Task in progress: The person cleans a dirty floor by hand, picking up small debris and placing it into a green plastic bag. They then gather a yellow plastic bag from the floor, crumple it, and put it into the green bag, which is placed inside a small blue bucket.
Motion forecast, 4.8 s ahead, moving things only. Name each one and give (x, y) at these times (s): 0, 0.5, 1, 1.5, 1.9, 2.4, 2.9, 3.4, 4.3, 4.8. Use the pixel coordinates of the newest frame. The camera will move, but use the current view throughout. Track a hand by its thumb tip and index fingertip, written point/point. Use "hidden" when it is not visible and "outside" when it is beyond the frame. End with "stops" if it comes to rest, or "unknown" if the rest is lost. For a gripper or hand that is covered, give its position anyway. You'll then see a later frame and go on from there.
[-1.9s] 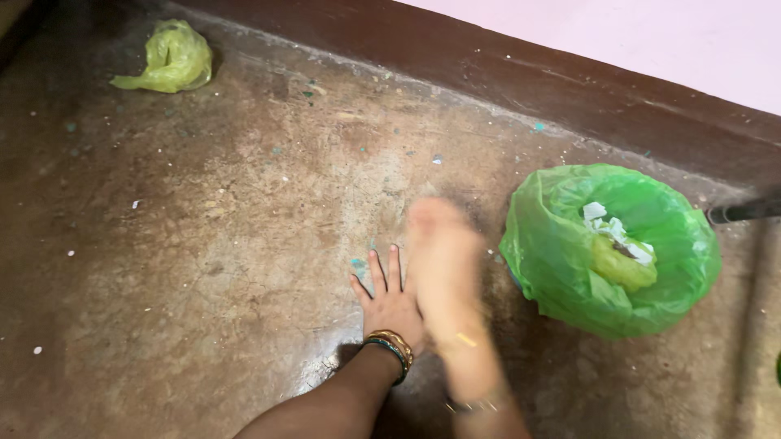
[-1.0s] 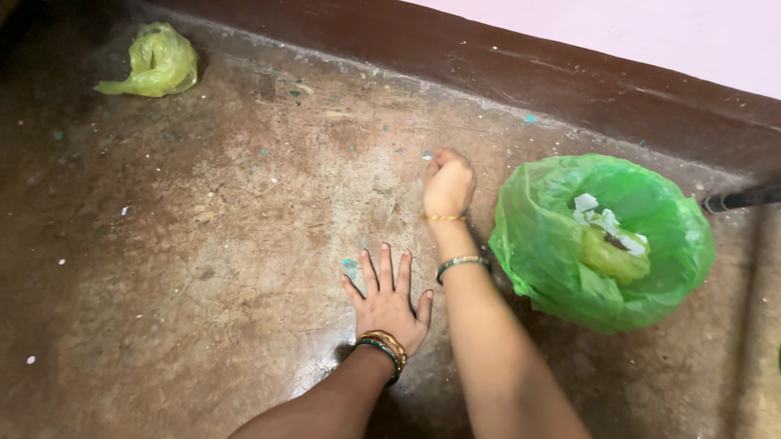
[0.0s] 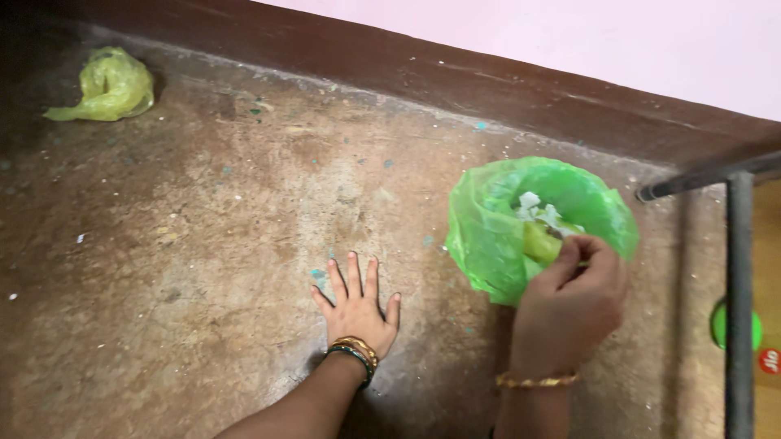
yellow plastic bag: (112, 87) (112, 87) (112, 87) (112, 87) (111, 84) (179, 124) (308, 216) (401, 369) (474, 394) hidden
left hand: (396, 298)/(370, 258) (401, 298)/(375, 259) (387, 300)/(370, 260) (178, 138)/(143, 119) (172, 116)/(150, 95) (188, 154)/(189, 150) (302, 265)/(304, 252) (309, 429)/(320, 309) (409, 372)/(439, 336) (432, 371)/(489, 336)
right hand: (569, 241)/(570, 241) (523, 314)/(534, 324) (385, 245)/(383, 234) (383, 254)/(385, 245) (389, 252)/(391, 245) (380, 249)/(382, 241) (327, 202)/(358, 138) (478, 393)/(446, 372) (500, 363)/(492, 337) (466, 368)/(448, 360)

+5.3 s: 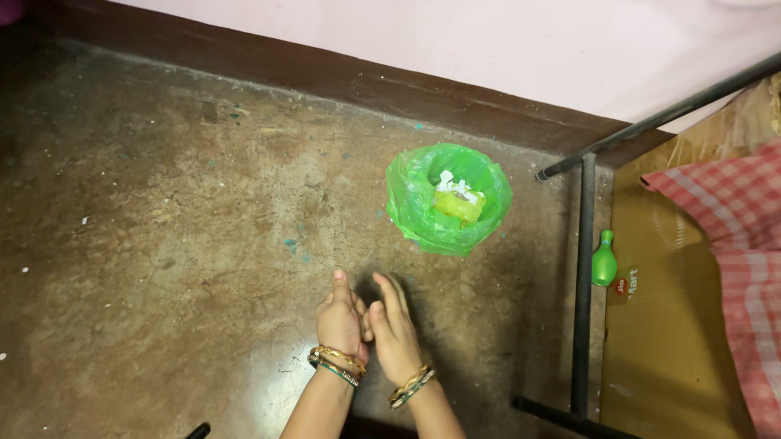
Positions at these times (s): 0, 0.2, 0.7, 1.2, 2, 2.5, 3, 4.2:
yellow plastic bag: hidden hidden (433, 299) (455, 179) (440, 186) stops
left hand: (336, 277)/(349, 309) (363, 283)/(381, 294) (368, 312)/(313, 276) (364, 330)/(312, 271) (365, 329)/(313, 271) (366, 324)/(314, 267) (370, 324)/(317, 267) (362, 320)/(310, 263)
right hand: (375, 298)/(374, 275) (382, 294)/(365, 283) (439, 290)/(439, 288) (470, 186)/(467, 166) (459, 186)/(439, 172) (441, 347)/(491, 308) (422, 370)/(479, 310) (416, 370)/(474, 309)

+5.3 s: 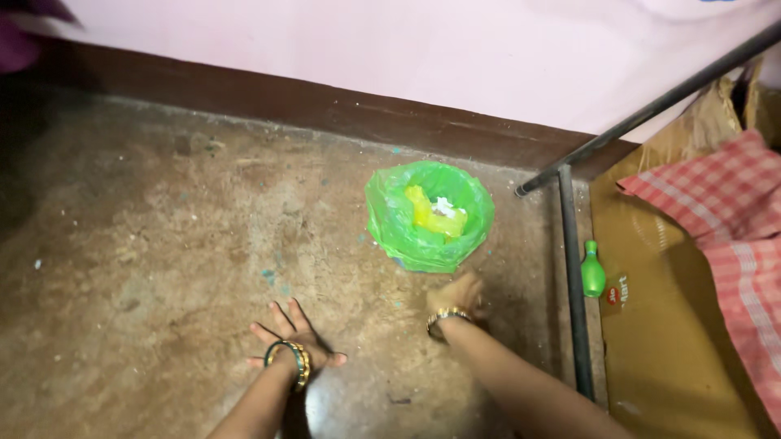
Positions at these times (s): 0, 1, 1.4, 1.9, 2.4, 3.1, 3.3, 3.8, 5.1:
left hand: (347, 362)/(291, 300) (300, 319)/(293, 283) (303, 321)/(303, 283) (303, 320)/(302, 284) (306, 315)/(302, 282) (299, 319)/(297, 287) (289, 315)/(280, 283) (301, 313)/(279, 280) (299, 316)/(283, 280)
right hand: (432, 290)/(463, 274) (476, 260)/(472, 254) (503, 222)/(493, 206) (473, 213)/(472, 209) (384, 256)/(377, 249) (468, 201)/(467, 197) (469, 199)/(465, 193) (443, 191)/(443, 177) (471, 205)/(477, 208)

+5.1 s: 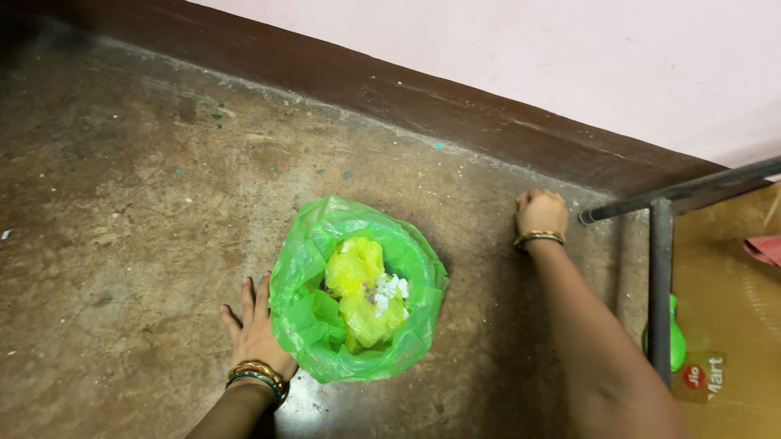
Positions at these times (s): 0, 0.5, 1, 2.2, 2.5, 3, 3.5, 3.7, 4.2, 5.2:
left hand: (309, 324)/(292, 279) (301, 320)/(287, 286) (296, 311)/(287, 286) (284, 286)/(271, 265) (219, 258)/(226, 234) outside/(72, 389) (80, 146)/(138, 156) outside (19, 247)/(5, 231) (20, 248)/(22, 242)
right hand: (521, 197)/(528, 200) (440, 223)/(442, 215) (384, 299)/(367, 286) (436, 295)/(414, 249) (314, 415)/(308, 306) (159, 386)/(193, 267) (250, 387)/(270, 379) outside/(130, 376) (241, 361)/(219, 288) (226, 347)/(211, 273)

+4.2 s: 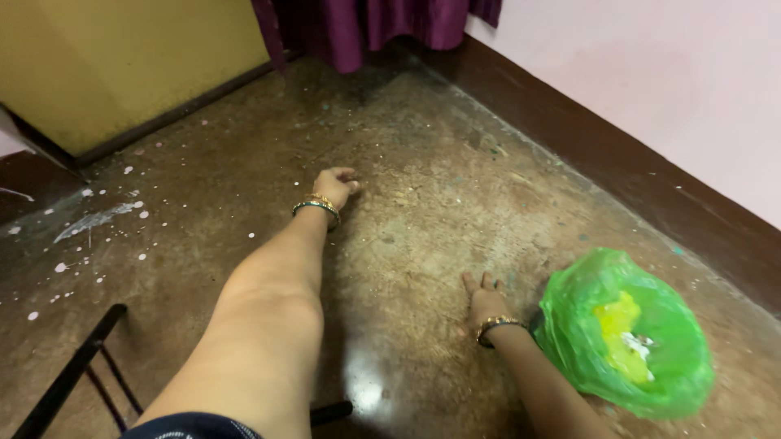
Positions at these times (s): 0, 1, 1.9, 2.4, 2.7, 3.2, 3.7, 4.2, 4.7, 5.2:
left hand: (357, 183)/(352, 170) (353, 184)/(353, 180) (671, 324)/(686, 325) (694, 354)/(699, 338) (699, 358)/(717, 346) (694, 395)/(721, 370) (534, 350)/(525, 306) (559, 437)/(562, 392) outside outside
right hand: (461, 333)/(465, 271) (453, 316)/(459, 257) outside/(689, 438) outside outside outside outside outside outside outside

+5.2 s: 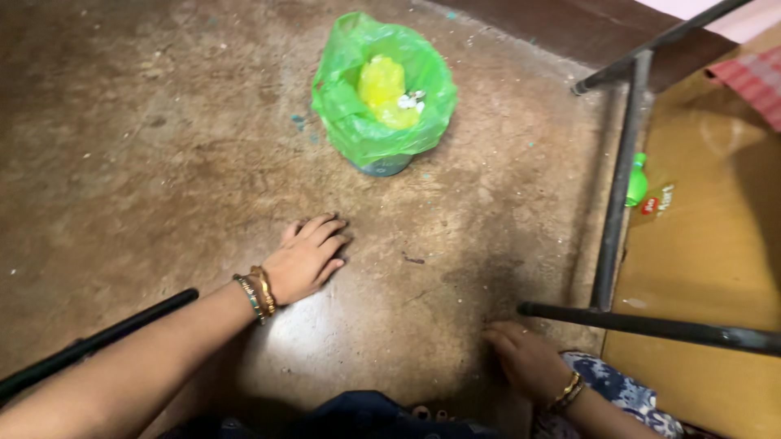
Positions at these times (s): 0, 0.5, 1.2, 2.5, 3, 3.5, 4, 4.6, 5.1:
small blue bucket lined with a green bag: (384, 95) (384, 95) (384, 95) (384, 95) (384, 95) (384, 95) (369, 116) (344, 158) (334, 154)
left hand: (341, 263)/(348, 239) (246, 334)/(239, 300) (222, 349)/(208, 320) (100, 171)/(176, 164) (66, 157)/(181, 154) (140, 158)/(190, 156) (246, 85)/(254, 106) (256, 98)/(265, 103) (247, 119)/(274, 124)
right hand: (504, 353)/(486, 333) (418, 343)/(401, 308) (380, 266)/(365, 234) (152, 231)/(132, 185) (193, 193)/(186, 138) (296, 115)/(324, 119) (416, 105)/(416, 114) (396, 146)/(394, 135) (396, 124)/(388, 119)

